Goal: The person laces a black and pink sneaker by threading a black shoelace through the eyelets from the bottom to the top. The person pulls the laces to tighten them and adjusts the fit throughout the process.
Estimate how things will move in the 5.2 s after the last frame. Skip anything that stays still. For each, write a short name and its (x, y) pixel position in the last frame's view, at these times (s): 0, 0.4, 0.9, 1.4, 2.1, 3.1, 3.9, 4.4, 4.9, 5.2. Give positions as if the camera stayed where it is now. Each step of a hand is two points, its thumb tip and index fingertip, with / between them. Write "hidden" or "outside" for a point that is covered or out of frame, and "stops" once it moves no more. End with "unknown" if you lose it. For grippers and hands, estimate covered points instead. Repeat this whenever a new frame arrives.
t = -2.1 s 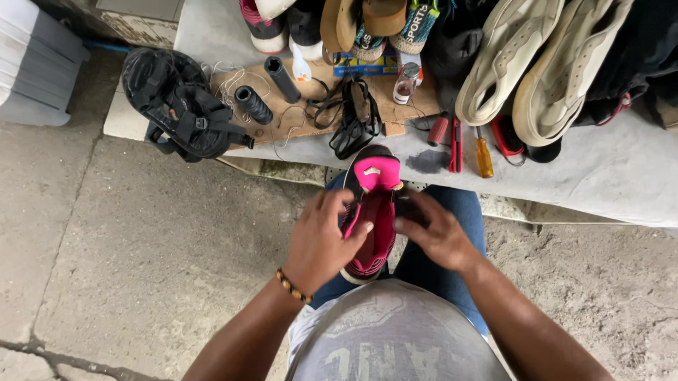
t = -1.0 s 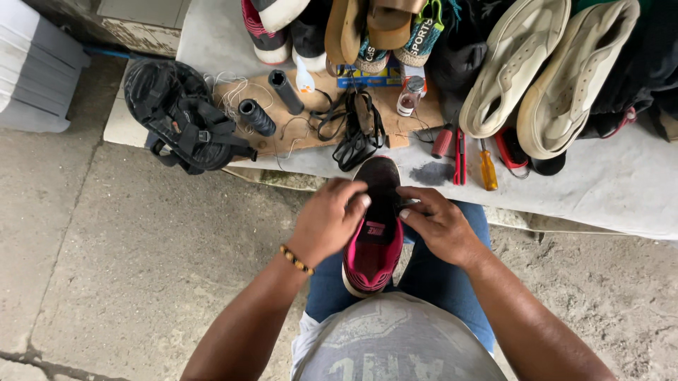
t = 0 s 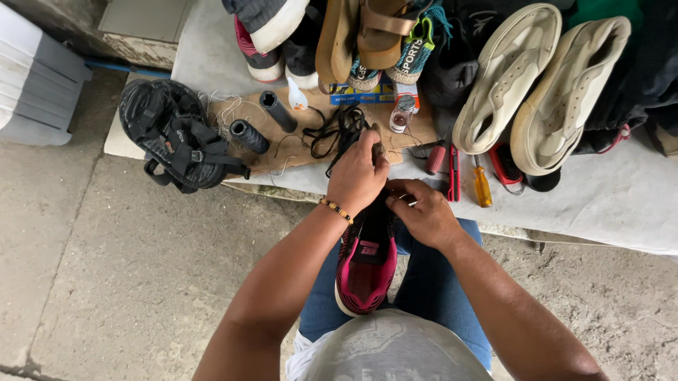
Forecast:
black shoelace: hidden hidden (342, 154) (344, 161) (421, 214) (374, 220) (368, 221) (362, 225) (358, 222) (357, 221)
brown wooden-handled tool: (378, 150) (386, 129) stops
left hand: (384, 158)/(377, 141) (396, 146)/(387, 136) (333, 148)/(327, 147) (324, 139)/(326, 133) (321, 187)/(323, 183) (372, 219)/(365, 221) (368, 231)/(356, 211) (354, 221)/(357, 211) stops
right hand: (387, 198)/(388, 185) (390, 199)/(390, 186) (396, 201)/(395, 186) (368, 191)/(372, 163) (590, 280)/(558, 270) (386, 229)/(374, 201) (378, 217)/(377, 208) (371, 224)/(374, 220) (364, 224)/(368, 220) (367, 220)/(365, 218)

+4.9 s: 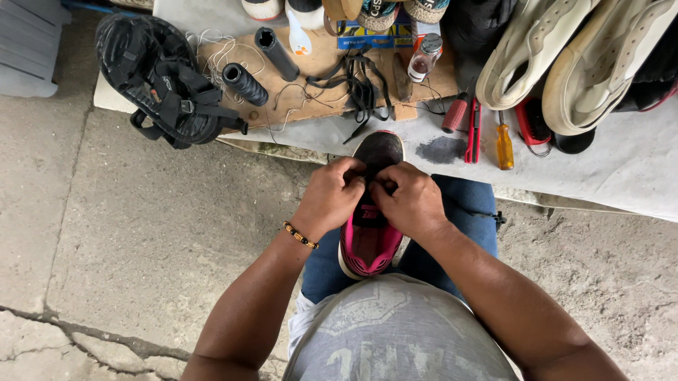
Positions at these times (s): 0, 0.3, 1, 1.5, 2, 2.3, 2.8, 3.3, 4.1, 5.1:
left hand: (362, 179)/(367, 166) (362, 181)/(366, 167) (361, 182)/(365, 169) (361, 180)/(359, 170) (373, 191)/(362, 167) (363, 186)/(363, 170) (358, 170)/(360, 165) (363, 186)/(361, 168) (335, 157)/(337, 160) (338, 168)/(339, 167)
right hand: (374, 185)/(379, 180) (377, 181)/(376, 179) (377, 177)/(376, 176) (380, 177)/(378, 175) (378, 180)/(375, 178) (374, 179)/(373, 177) (371, 179)/(372, 174) (372, 179)/(373, 176) (377, 197)/(384, 173) (392, 202)/(400, 178)

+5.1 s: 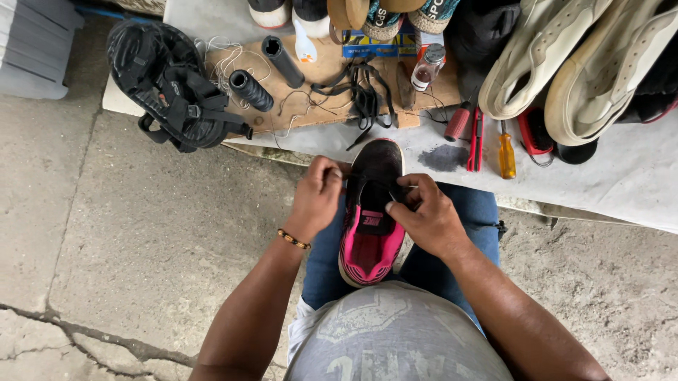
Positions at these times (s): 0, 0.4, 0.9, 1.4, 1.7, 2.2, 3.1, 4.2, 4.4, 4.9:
black and pink sneaker: (372, 212) (371, 211) (371, 213) (371, 212) (371, 211) (373, 215) (375, 249) (375, 249) (375, 249) (387, 225)
black shoelace: (366, 180) (371, 183) (336, 170) (371, 184) (371, 182) (407, 194) (416, 178) (411, 183) (407, 185) (390, 186)
left hand: (338, 174)/(339, 173) (311, 166)/(308, 158) (297, 163)/(299, 161) (360, 180)/(357, 175) (339, 168)/(337, 163) (326, 167)/(326, 152) (406, 172)/(415, 143) (410, 191)/(414, 165) (401, 189)/(408, 180) (387, 194)/(381, 188)
right hand: (391, 208)/(399, 185) (393, 205)/(399, 188) (400, 207)/(400, 191) (391, 206)/(399, 190) (393, 206)/(396, 190) (399, 202)/(404, 183) (424, 184)/(414, 166) (421, 188)/(423, 174) (412, 190)/(415, 179) (387, 200)/(398, 179)

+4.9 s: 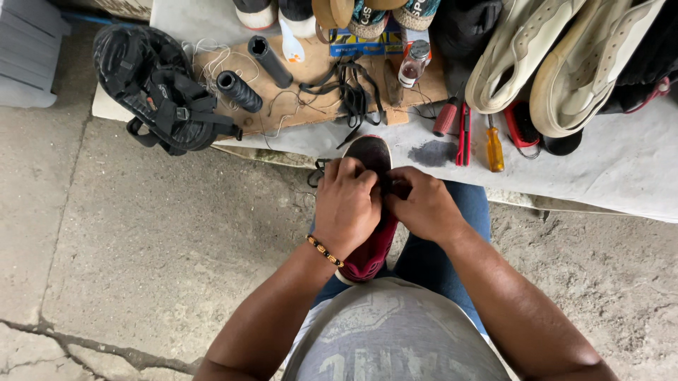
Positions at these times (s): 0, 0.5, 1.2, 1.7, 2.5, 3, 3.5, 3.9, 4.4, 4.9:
black and pink sneaker: (378, 220) (379, 218) (379, 216) (377, 215) (366, 211) (363, 209) (366, 212) (366, 211) stops
black shoelace: (381, 182) (383, 186) (384, 187) (382, 181) (402, 179) (410, 171) (393, 185) (414, 181) (425, 172) (388, 185)
left hand: (378, 190)/(373, 185) (372, 188)/(364, 187) (377, 189)/(373, 186) (376, 189)/(371, 188) (368, 201)/(350, 154) (353, 196)/(339, 152) (357, 197)/(342, 154) (357, 198)/(345, 155) (350, 193)/(350, 160) (349, 180)/(353, 172)
right hand: (379, 196)/(389, 174) (392, 194)/(386, 175) (384, 197)/(386, 175) (387, 178)/(385, 177) (443, 177)/(447, 159) (439, 163)/(438, 159) (395, 182)/(390, 171) (427, 187)/(429, 162) (476, 163)/(478, 161) (407, 189)/(394, 182)

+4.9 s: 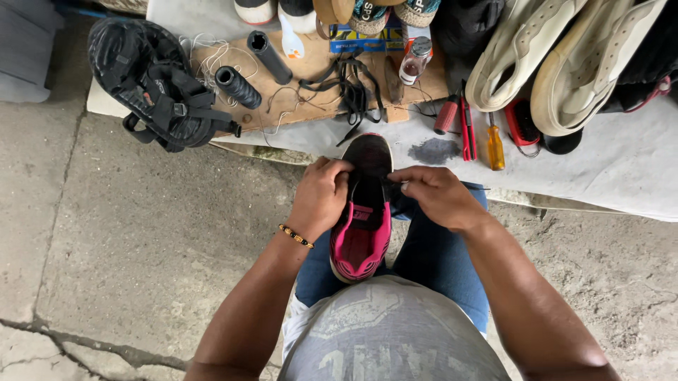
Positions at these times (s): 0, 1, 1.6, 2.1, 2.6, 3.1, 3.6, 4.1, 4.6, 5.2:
black and pink sneaker: (362, 210) (361, 209) (366, 214) (335, 215) (342, 203) (359, 209) (356, 200) (357, 208) (354, 218) (354, 218)
black shoelace: (390, 183) (378, 181) (403, 182) (382, 160) (408, 159) (421, 180) (386, 173) (377, 178) (405, 169) (429, 164)
left hand: (350, 178)/(354, 170) (352, 177)/(352, 169) (315, 143)/(324, 132) (227, 109)/(241, 98) (344, 189)/(314, 164) (346, 188)/(355, 161) (325, 172)/(328, 149) (343, 180)/(340, 177) (325, 154)/(331, 148) (343, 172)/(348, 153)
right hand: (408, 187)/(396, 180) (393, 184)/(391, 187) (438, 181)/(441, 186) (475, 148)/(466, 159) (497, 160)/(482, 180) (497, 169)/(481, 180) (396, 170)/(398, 166) (372, 186)/(382, 179) (439, 140)/(426, 138) (586, 139)/(533, 143)

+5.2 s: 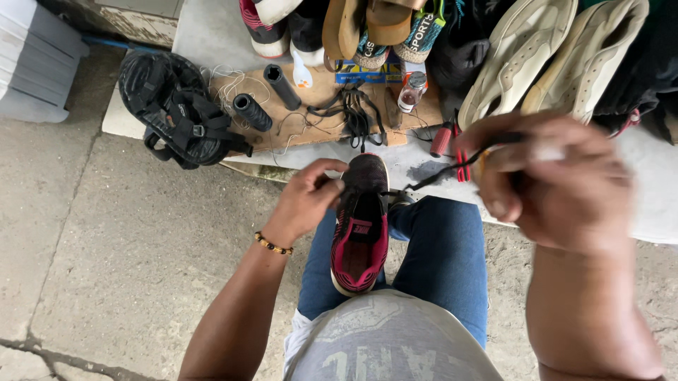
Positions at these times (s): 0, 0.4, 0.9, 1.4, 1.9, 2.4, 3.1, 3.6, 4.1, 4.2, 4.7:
black shoelace: (424, 182) (361, 181) (361, 175) (387, 148) (414, 153) (412, 140) (345, 54) (402, 177) stops
left hand: (347, 190)/(352, 173) (343, 180)/(347, 178) (322, 172)/(323, 176) (380, 158)/(381, 145) (305, 42)/(327, 49) outside outside (342, 153)/(352, 125) (352, 191)/(348, 188) (347, 190)/(346, 188) (347, 185)/(350, 161)
right hand: (545, 159)/(505, 162) (355, 195)/(352, 171) (403, 174)/(381, 165) (400, 154)/(403, 159) (510, 33)/(502, 65) unknown

